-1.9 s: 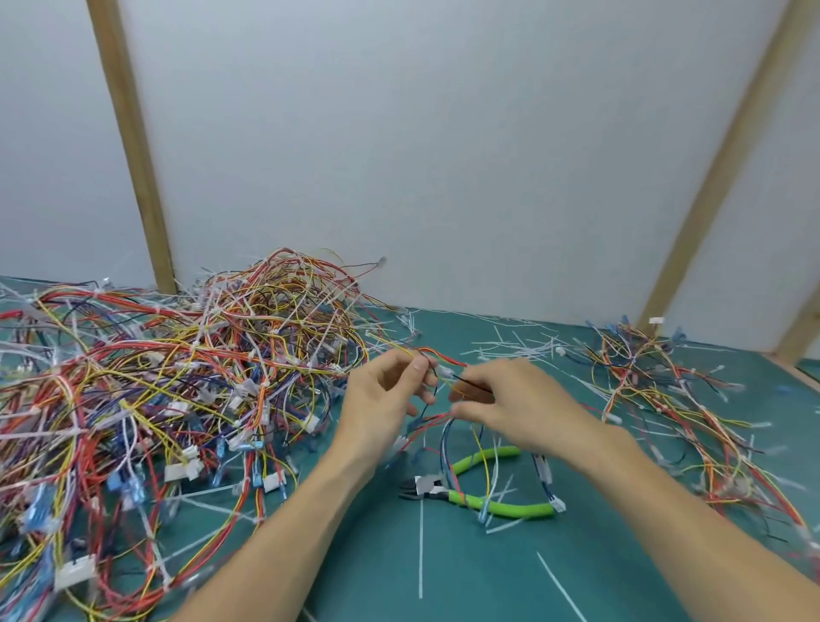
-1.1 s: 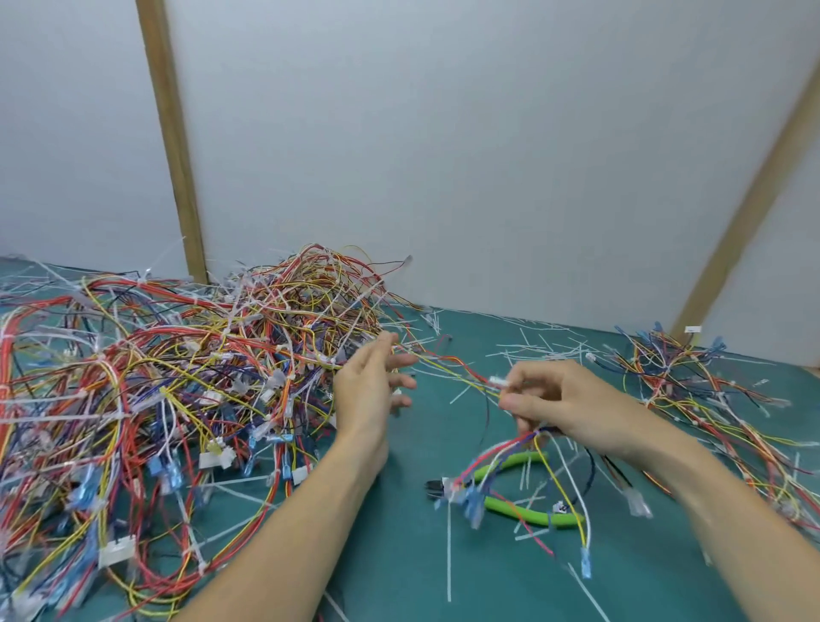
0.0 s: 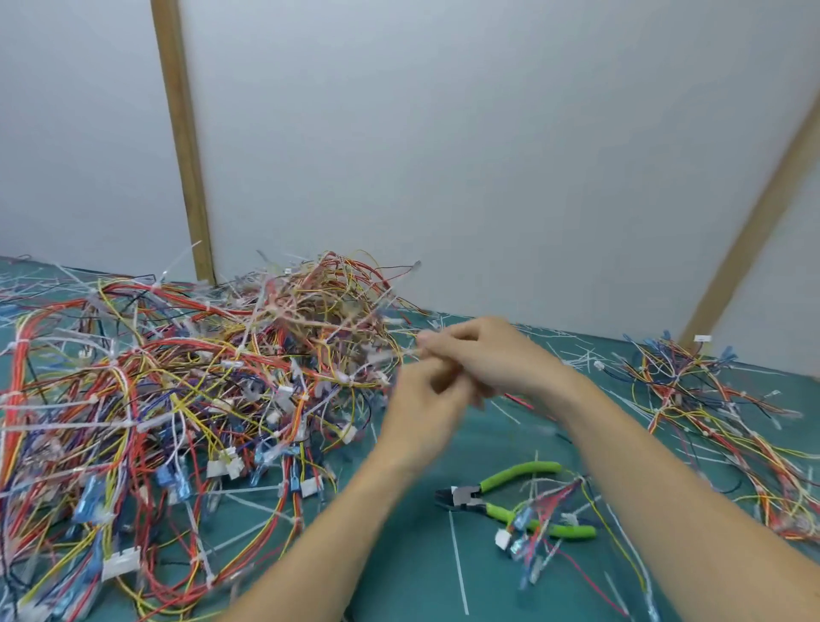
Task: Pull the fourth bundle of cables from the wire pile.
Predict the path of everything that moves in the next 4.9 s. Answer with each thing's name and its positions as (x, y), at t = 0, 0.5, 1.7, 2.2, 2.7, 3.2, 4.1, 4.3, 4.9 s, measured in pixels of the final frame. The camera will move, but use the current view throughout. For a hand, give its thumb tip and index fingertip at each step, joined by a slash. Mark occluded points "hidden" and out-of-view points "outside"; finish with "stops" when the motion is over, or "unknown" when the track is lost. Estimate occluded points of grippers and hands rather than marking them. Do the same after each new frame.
multicolored cable bundle: (525, 417) (517, 415) (577, 455) (528, 425) (565, 419) (545, 430) (524, 417) (519, 418) (534, 418)
left hand: (474, 376)/(491, 388) (409, 345)/(417, 353) (520, 405)/(522, 428) (490, 378)/(498, 390) (507, 403)/(508, 407) (543, 430)/(535, 446) (523, 409)/(519, 424) (519, 407)/(511, 423) (532, 416)/(530, 434)
right hand: (418, 335)/(425, 364) (481, 357)/(483, 360) (545, 422)/(550, 473) (529, 443)/(531, 447) (569, 421)/(558, 444) (547, 434)/(534, 463) (550, 434)/(534, 462) (531, 442)/(528, 454) (547, 427)/(539, 454)

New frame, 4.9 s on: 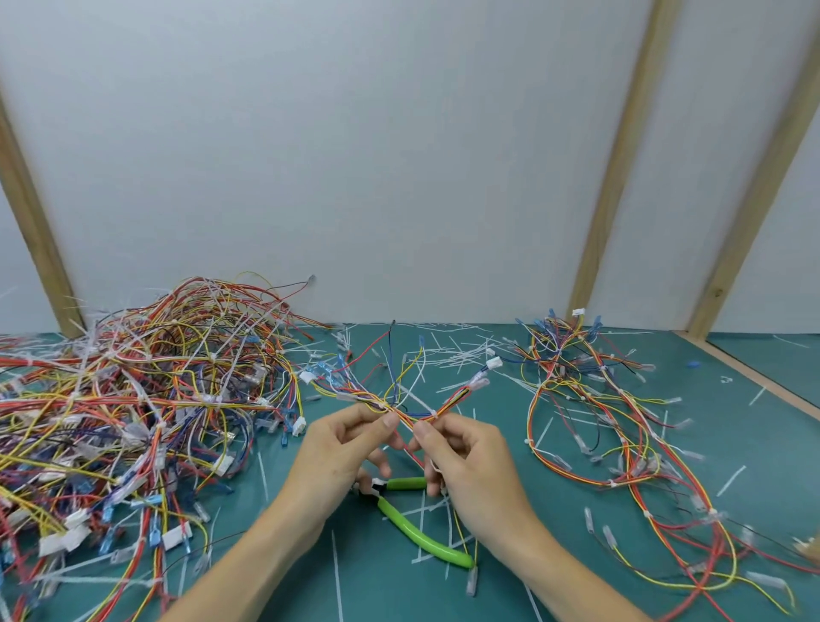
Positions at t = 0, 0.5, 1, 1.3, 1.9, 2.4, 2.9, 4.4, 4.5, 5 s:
multicolored cable bundle: (404, 417) (412, 414) (387, 405) (393, 404) (383, 407) (371, 400) (389, 391) (378, 397) (375, 403) (376, 393)
left hand: (398, 415)/(402, 433) (413, 429)/(422, 432) (390, 413)/(397, 417) (414, 431)/(414, 419) (408, 431)/(410, 431) (380, 409)/(386, 409) (392, 420)/(411, 409) (387, 401)/(394, 409) (365, 388)/(371, 397) (359, 392)/(372, 386)
right hand: (418, 423)/(411, 452) (417, 420)/(410, 446) (405, 448)/(400, 458) (412, 433)/(408, 445) (406, 432)/(407, 449) (415, 445)/(398, 440) (406, 460)/(393, 446) (400, 444)/(408, 448) (406, 440)/(412, 450) (436, 420)/(432, 440)

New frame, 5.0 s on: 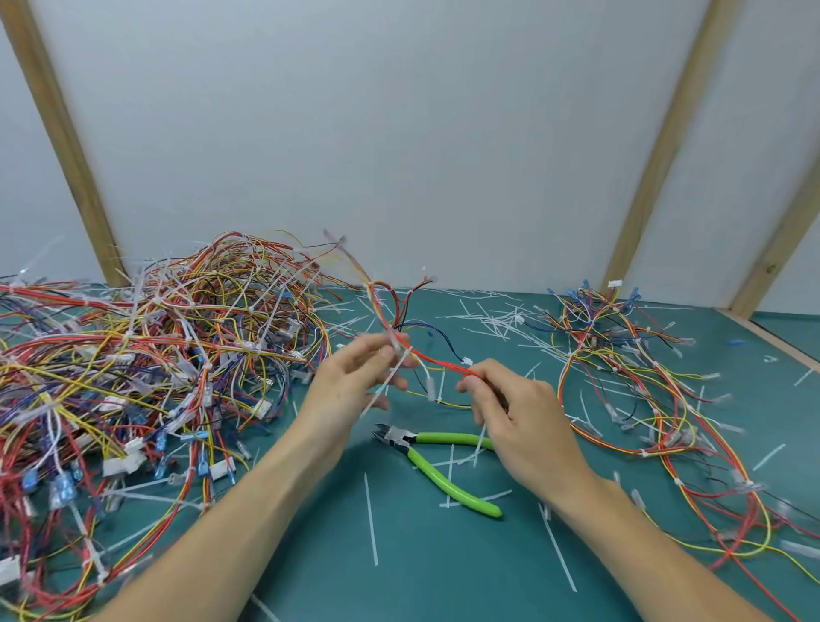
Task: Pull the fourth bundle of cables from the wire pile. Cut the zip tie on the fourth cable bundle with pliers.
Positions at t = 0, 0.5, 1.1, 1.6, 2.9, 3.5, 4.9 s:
multicolored cable bundle: (410, 349) (395, 349) (392, 343) (382, 350) (478, 358) (452, 301) (449, 324)
green-handled cutting pliers: (439, 462) (439, 462) (439, 462) (439, 462) (439, 462) (439, 462) (553, 334)
left hand: (393, 347)/(406, 343) (398, 344)/(409, 352) (406, 356)/(418, 359) (382, 342)/(388, 340) (415, 394)/(401, 363) (360, 329)/(363, 360) (413, 365)/(409, 382)
right hand: (469, 378)/(464, 397) (460, 379)/(452, 405) (454, 393)/(452, 416) (525, 339)/(490, 382) (551, 372)/(563, 376) (575, 336)/(577, 308) (520, 346)/(539, 338)

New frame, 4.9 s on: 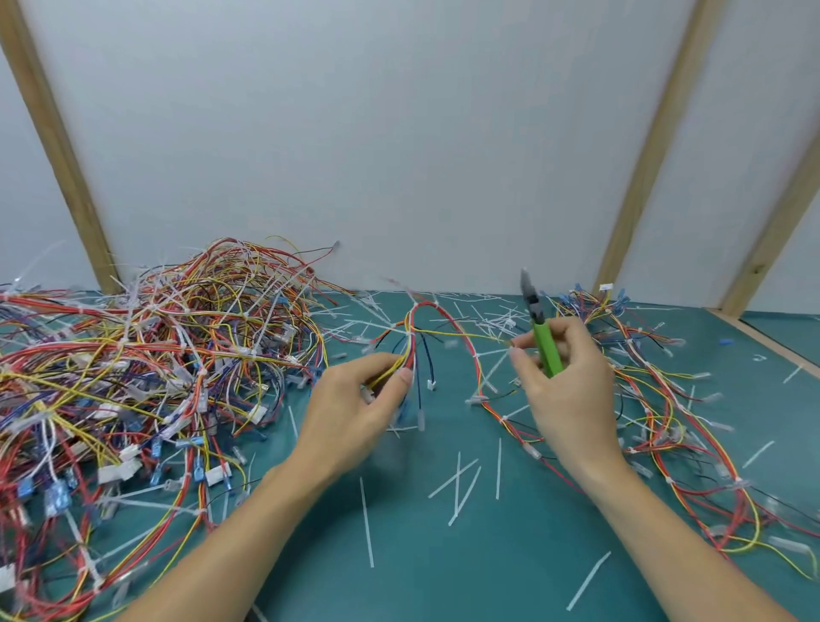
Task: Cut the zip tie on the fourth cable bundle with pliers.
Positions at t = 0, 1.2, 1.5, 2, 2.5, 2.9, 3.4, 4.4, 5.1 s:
multicolored cable bundle: (442, 327) (424, 356) (424, 355) (423, 354) (427, 354) (423, 354) (423, 356) (421, 355) (443, 356)
green-handled cutting pliers: (545, 336) (485, 374) (479, 369) (480, 385) (478, 386) (475, 389) (473, 390) (489, 374) (485, 368)
left hand: (407, 368)/(403, 385) (441, 378)/(441, 375) (426, 376)/(429, 389) (411, 372)/(410, 374) (411, 379)/(407, 380) (410, 382)/(407, 384) (407, 383)/(404, 385) (408, 382)/(401, 384) (406, 366)/(416, 350)
right hand: (512, 348)/(531, 340) (448, 402)/(443, 403) (451, 382)/(447, 393) (464, 391)/(479, 393) (466, 397)/(474, 383) (458, 403)/(466, 381) (459, 404)/(467, 384) (468, 379)/(485, 381) (459, 388)/(470, 381)

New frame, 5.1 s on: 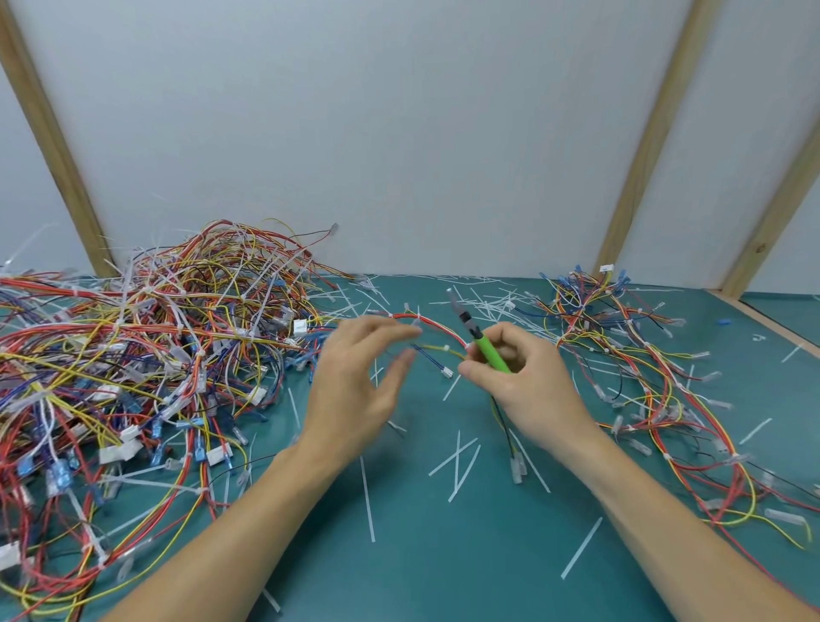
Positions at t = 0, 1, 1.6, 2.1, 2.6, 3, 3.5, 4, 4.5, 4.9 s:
multicolored cable bundle: (442, 336) (451, 355) (446, 329) (439, 357) (468, 329) (438, 346) (427, 347) (425, 347) stops
green-handled cutting pliers: (484, 348) (557, 311) (509, 328) (484, 345) (524, 345) (488, 363) (536, 295) (476, 340) (469, 346) (468, 347)
left hand: (406, 346)/(415, 330) (405, 383)/(429, 382) (357, 363)/(412, 329) (396, 350)/(395, 270) (423, 340)/(433, 383) (427, 345)/(434, 351) (405, 334)/(412, 347) (400, 333)/(404, 345) (406, 341)/(410, 350) (404, 339)/(408, 352)
right hand: (459, 368)/(470, 361) (542, 330)/(541, 316) (488, 339)/(495, 314) (446, 361)/(472, 360) (489, 323)/(493, 335) (452, 352)/(451, 363) (527, 303)/(522, 296) (464, 350)/(467, 335) (456, 359)/(462, 338) (458, 360)/(462, 340)

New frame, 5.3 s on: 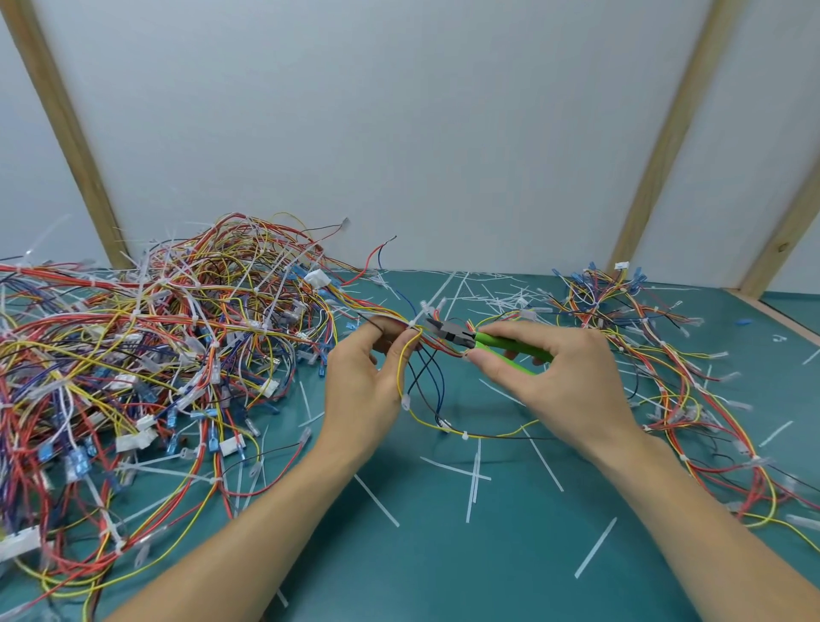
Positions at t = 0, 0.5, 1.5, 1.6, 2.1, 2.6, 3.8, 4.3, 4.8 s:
multicolored cable bundle: (429, 344) (431, 346) (440, 356) (442, 356) (441, 343) (434, 339) (452, 348) (436, 347) (424, 346)
green-handled cutting pliers: (487, 342) (485, 343) (489, 358) (490, 358) (513, 312) (494, 338) (490, 346) (483, 335) (488, 345)
left hand: (412, 331)/(416, 343) (415, 333)/(419, 345) (426, 344)/(429, 359) (427, 344)/(430, 358) (418, 333)/(423, 342) (407, 323)/(413, 328) (448, 347)/(460, 352) (422, 329)/(428, 336) (408, 323)/(414, 328)
right hand: (475, 353)/(478, 335) (475, 353)/(478, 336) (471, 360)/(473, 349) (476, 361)/(475, 351) (517, 299)/(507, 320) (478, 365)/(486, 336) (459, 360)/(463, 350) (466, 341)/(473, 337) (469, 356)/(486, 346)

